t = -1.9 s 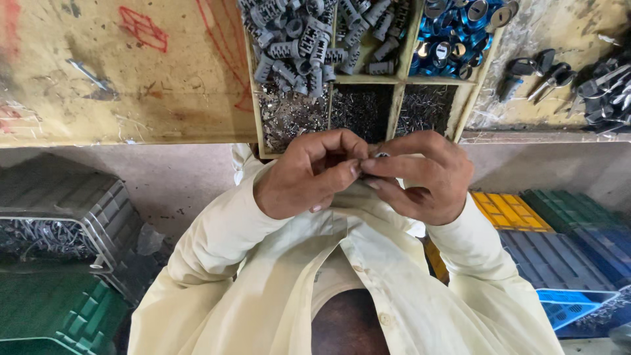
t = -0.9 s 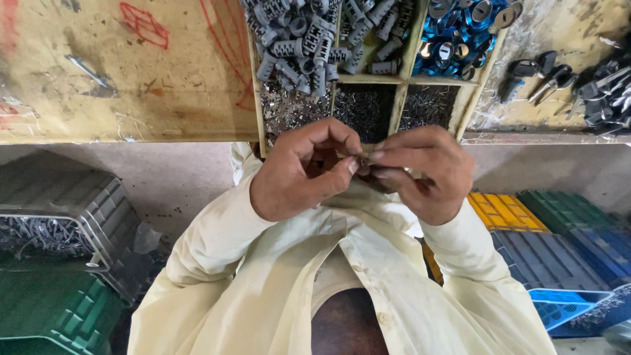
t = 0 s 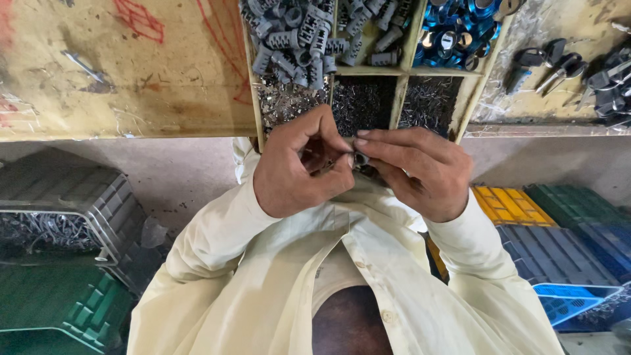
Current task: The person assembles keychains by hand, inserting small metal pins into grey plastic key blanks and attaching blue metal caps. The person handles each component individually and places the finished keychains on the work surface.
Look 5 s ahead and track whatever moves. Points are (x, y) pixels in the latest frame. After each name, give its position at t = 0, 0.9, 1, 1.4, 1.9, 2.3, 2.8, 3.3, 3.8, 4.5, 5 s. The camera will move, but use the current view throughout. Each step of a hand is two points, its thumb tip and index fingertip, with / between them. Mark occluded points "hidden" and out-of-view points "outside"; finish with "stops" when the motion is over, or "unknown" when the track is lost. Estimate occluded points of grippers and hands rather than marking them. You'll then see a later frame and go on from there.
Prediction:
grey plastic lock cylinder: (359, 158) (365, 143) (368, 144) (400, 153) (397, 151) (391, 164) (406, 191) (402, 170) (366, 174) (379, 174) (368, 161)
blue metal cap: hidden hidden hidden hidden (403, 143) (396, 167) (423, 196) (417, 174) (375, 177) (389, 175) (378, 160)
black keys on ring with lock cylinder: (530, 62) (530, 62) (530, 62) (530, 62) (530, 62) (530, 62) (530, 62) (513, 164) (381, 161) (403, 145) (403, 135)
left hand: (349, 167)/(331, 155) (357, 164)/(369, 138) (364, 171)/(372, 148) (390, 173)/(404, 140) (390, 167)/(403, 136) (385, 175)/(400, 154) (407, 209)/(420, 180) (401, 185)/(416, 161) (360, 186)/(368, 170) (371, 177)/(389, 168) (365, 170)/(377, 157)
right hand: (370, 154)/(364, 142) (424, 99)/(434, 97) (450, 59)/(466, 51) (454, 55)/(467, 50) (412, 151)/(423, 133) (409, 171)/(413, 160) (482, 125)/(494, 114) (526, 163)/(543, 138) (401, 189)/(426, 171) (430, 183)/(435, 167) (414, 178)/(430, 156)

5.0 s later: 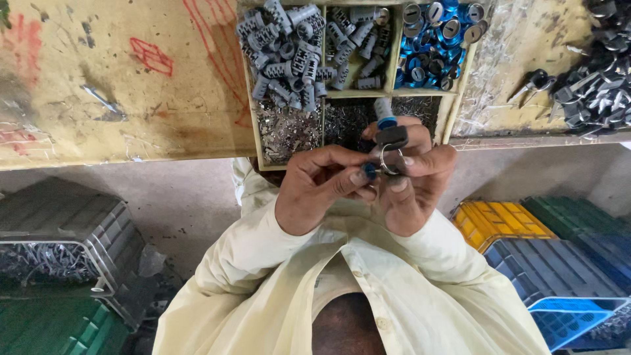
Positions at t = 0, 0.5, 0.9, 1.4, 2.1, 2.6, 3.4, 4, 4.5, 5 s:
grey plastic lock cylinder: (360, 173) (324, 180) hidden hidden hidden hidden hidden hidden hidden hidden
blue metal cap: (369, 172) (340, 179) hidden hidden hidden hidden hidden hidden hidden hidden
black keys on ring with lock cylinder: (391, 148) (353, 160) hidden hidden hidden hidden hidden hidden hidden hidden
left hand: (357, 181)/(368, 168) (331, 198)/(336, 173) (302, 153)/(297, 142) (293, 161)/(291, 149) (346, 164)/(347, 152) (355, 173)/(361, 161) (355, 172)/(361, 162) (361, 175)/(364, 161) (384, 178)/(388, 170) (378, 165)/(394, 165)
right hand: (399, 185)/(412, 164) (366, 189)/(370, 171) (364, 131)/(362, 120) (348, 150)/(347, 139) (375, 165)/(381, 148) (380, 176)/(383, 170) (375, 166)/(380, 166) (412, 143)/(420, 139) (439, 148)/(442, 147) (398, 165)/(415, 164)

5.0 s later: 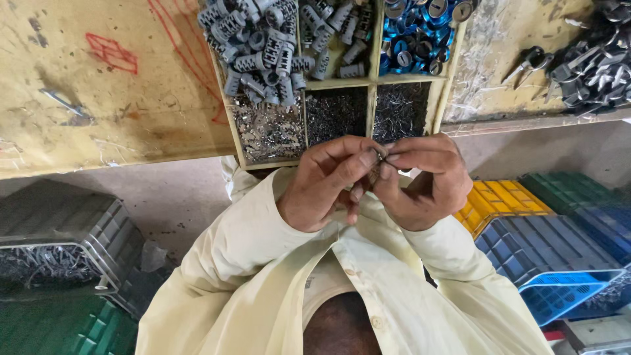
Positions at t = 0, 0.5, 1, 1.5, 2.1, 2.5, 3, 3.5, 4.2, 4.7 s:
grey plastic lock cylinder: hidden hidden hidden hidden (338, 150) (348, 165) (335, 159) (329, 154) (364, 155) (367, 190)
blue metal cap: hidden hidden hidden hidden hidden hidden hidden hidden (373, 150) (364, 193)
left hand: (363, 156)/(381, 155) (352, 161)/(355, 162) (350, 165)/(343, 166) (313, 172)/(319, 165) (319, 172)/(315, 164) (332, 174)/(324, 163) (332, 161)/(317, 149) (331, 182)/(335, 157) (356, 170)/(366, 144) (355, 203)/(366, 189)
right hand: (385, 155)/(402, 155) (368, 156)/(375, 163) (365, 155)/(368, 162) (337, 176)/(339, 163) (348, 161)/(342, 134) (358, 167)/(359, 150) (356, 157)/(346, 149) (360, 156)/(368, 146) (386, 158)/(394, 145) (381, 188)/(377, 184)

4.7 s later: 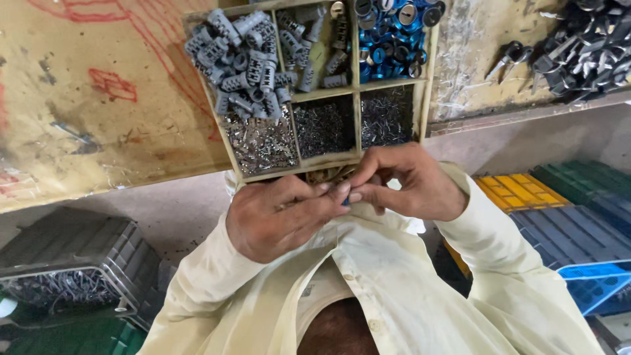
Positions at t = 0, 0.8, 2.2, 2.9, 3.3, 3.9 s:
pair of black keys on ring: (513, 55) (389, 173) (344, 162) (331, 174) (423, 74) (423, 74)
grey plastic lock cylinder: (337, 198) (347, 182) (301, 179) (314, 173) (434, 37) (434, 37)
blue metal cap: (346, 200) (360, 183) (324, 173) (384, 106) (433, 53) (433, 53)
left hand: (335, 211)/(341, 197) (352, 193)/(360, 171) (318, 188)/(306, 166) (319, 199)/(306, 150) (260, 165)/(253, 157) (261, 171)/(245, 165)
right hand: (362, 194)/(357, 190) (396, 179)/(412, 163) (354, 176)/(369, 143) (350, 172)/(347, 158) (404, 103)/(400, 96) (302, 153)/(296, 145)

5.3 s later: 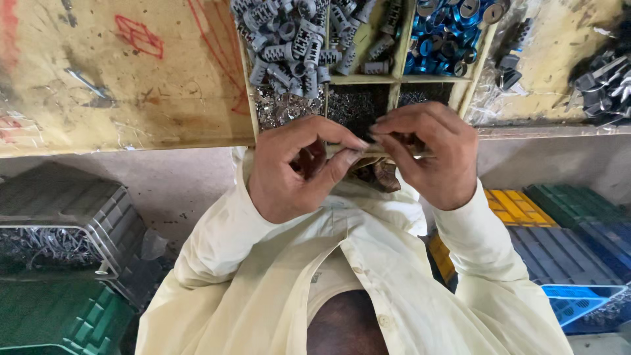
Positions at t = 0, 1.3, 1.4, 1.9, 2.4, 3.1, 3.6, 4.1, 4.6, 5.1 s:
left hand: (351, 152)/(356, 142) (356, 161)/(357, 147) (354, 160)/(354, 148) (355, 151)/(354, 136) (346, 156)/(357, 149) (381, 156)/(397, 158) (367, 148)/(386, 146) (332, 175)/(331, 163) (324, 159)/(322, 145) (358, 174)/(352, 163)
right hand: (384, 135)/(386, 127) (377, 150)/(383, 139) (381, 139)/(386, 129) (372, 151)/(380, 138) (396, 129)/(402, 119) (399, 155)/(414, 160) (386, 149)/(403, 152) (348, 173)/(347, 165) (367, 76)/(366, 66) (382, 169)/(383, 151)

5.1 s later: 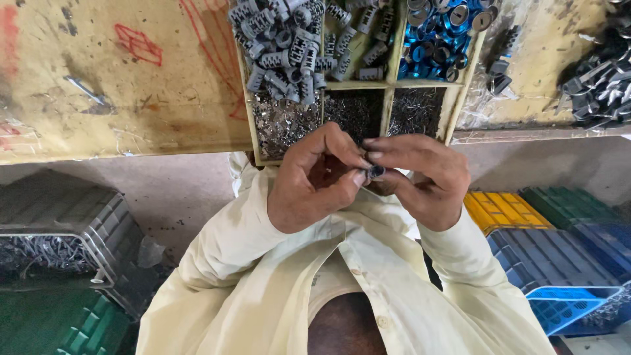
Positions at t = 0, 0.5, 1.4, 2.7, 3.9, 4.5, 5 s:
pair of black keys on ring: (499, 76) (499, 76) (499, 76) (499, 76) (533, 130) (394, 165) (364, 161)
grey plastic lock cylinder: (511, 38) (511, 38) (511, 38) (511, 38) (539, 108) (372, 144) (344, 142)
blue metal cap: (505, 57) (505, 57) (505, 57) (505, 57) (543, 114) (380, 153) hidden
grey plastic lock cylinder: (374, 170) (359, 163) (356, 156) (378, 154) (388, 178) (358, 179) (346, 175)
blue metal cap: hidden hidden hidden (384, 143) (404, 181) (368, 180) hidden
left hand: (356, 179)/(350, 168) (355, 172)/(337, 157) (349, 180)/(355, 157) (370, 172)/(376, 144) (394, 195)/(408, 170) (357, 183)/(366, 171) (351, 192)/(341, 175)
right hand: (380, 173)/(380, 156) (374, 162)/(372, 152) (417, 58)/(429, 46) (397, 150)/(428, 133) (525, 138)/(575, 109) (398, 189)/(425, 177) (376, 184)/(390, 167)

